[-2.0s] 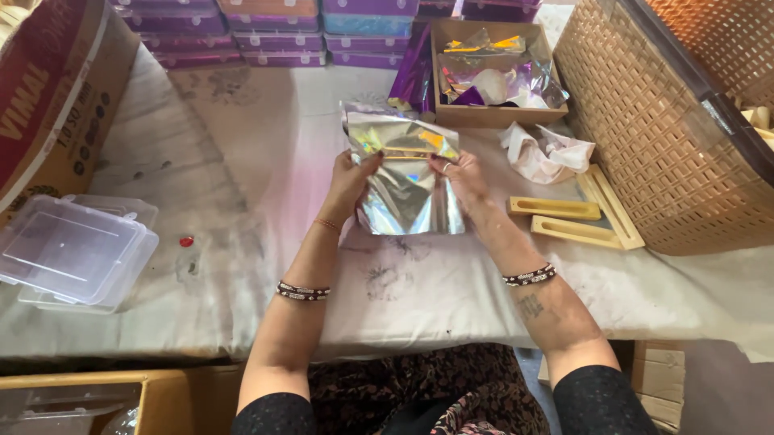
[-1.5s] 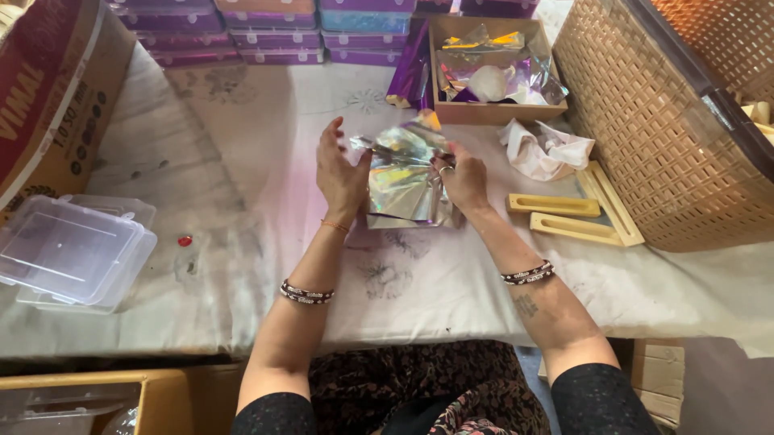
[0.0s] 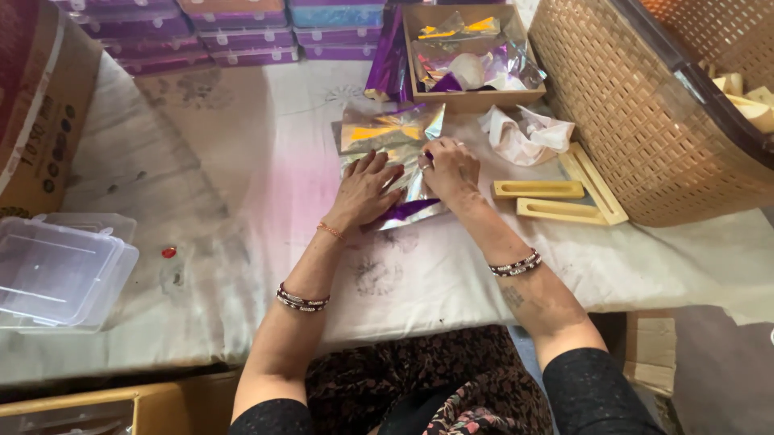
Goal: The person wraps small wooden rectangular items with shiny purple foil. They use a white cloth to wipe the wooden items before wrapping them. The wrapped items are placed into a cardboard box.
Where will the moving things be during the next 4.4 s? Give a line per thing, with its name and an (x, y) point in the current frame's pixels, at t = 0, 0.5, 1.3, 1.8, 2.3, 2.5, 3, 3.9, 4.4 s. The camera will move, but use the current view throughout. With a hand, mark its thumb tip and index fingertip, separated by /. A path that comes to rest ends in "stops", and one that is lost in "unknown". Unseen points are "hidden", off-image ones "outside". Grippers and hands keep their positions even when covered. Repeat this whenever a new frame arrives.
slotted wooden piece: (595, 184) (595, 184) (587, 175) (574, 184) (563, 204) (556, 205) (549, 224) (561, 201) (522, 173)
slotted wooden piece: (561, 211) (561, 211) (561, 211) (561, 211) (561, 211) (561, 211) (545, 236) (569, 208) (530, 169)
right hand: (422, 159)/(428, 153) (471, 186)/(472, 179) (595, 205)/(602, 191) (602, 206)/(603, 190) (597, 213)/(586, 203) (589, 216)/(576, 200) (562, 248)/(560, 215) (557, 219)/(559, 191) (525, 187)/(523, 163)

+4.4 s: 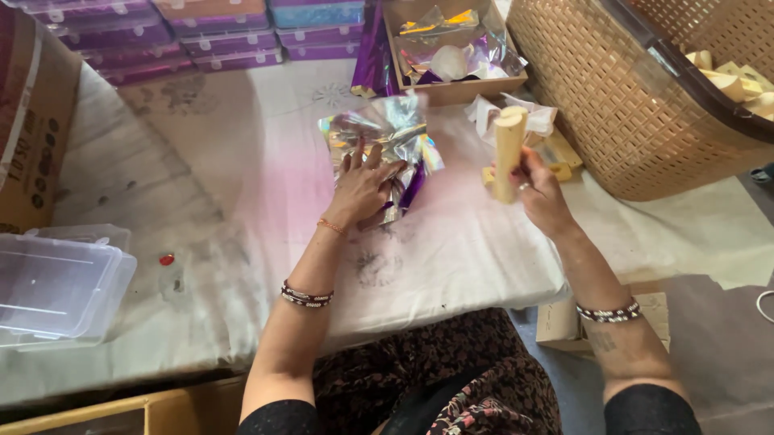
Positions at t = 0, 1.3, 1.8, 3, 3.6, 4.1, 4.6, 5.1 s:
purple and silver foil sheet: (385, 150) (374, 133) (376, 145) (377, 144) (376, 149) stops
slotted wooden piece: (507, 157) (383, 149) (382, 158) (385, 155) (384, 162) (386, 160) (385, 166) hidden
slotted wooden piece: (514, 152) (381, 155) (383, 166) (386, 160) (386, 166) (387, 167) (386, 171) hidden
left hand: (389, 185)/(403, 162) (334, 135)/(349, 127) (355, 141)/(363, 133) (390, 186)/(389, 167) (383, 191)/(380, 176) (384, 186)/(389, 174) (383, 190)/(383, 180) (378, 173)/(375, 167)
right hand: (511, 172)/(507, 148) (403, 165)/(389, 141) (395, 180)/(387, 154) (410, 169)/(391, 147) (394, 179)/(383, 155) (400, 172)/(386, 153) (395, 169)/(386, 157) (397, 176)/(386, 156)

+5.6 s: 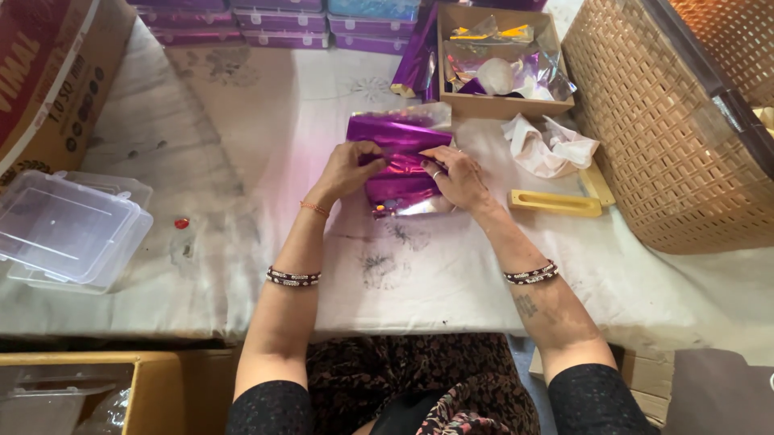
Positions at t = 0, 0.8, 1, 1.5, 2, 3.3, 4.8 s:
left hand: (385, 166)/(387, 161) (406, 178)/(406, 170) (403, 180)/(406, 165) (401, 180)/(404, 161) (397, 177)/(405, 153) (390, 165)/(386, 153) (389, 167)/(386, 153)
right hand: (425, 166)/(422, 155) (429, 162)/(429, 152) (431, 159)/(430, 153) (455, 149)/(454, 137) (424, 173)/(422, 154) stops

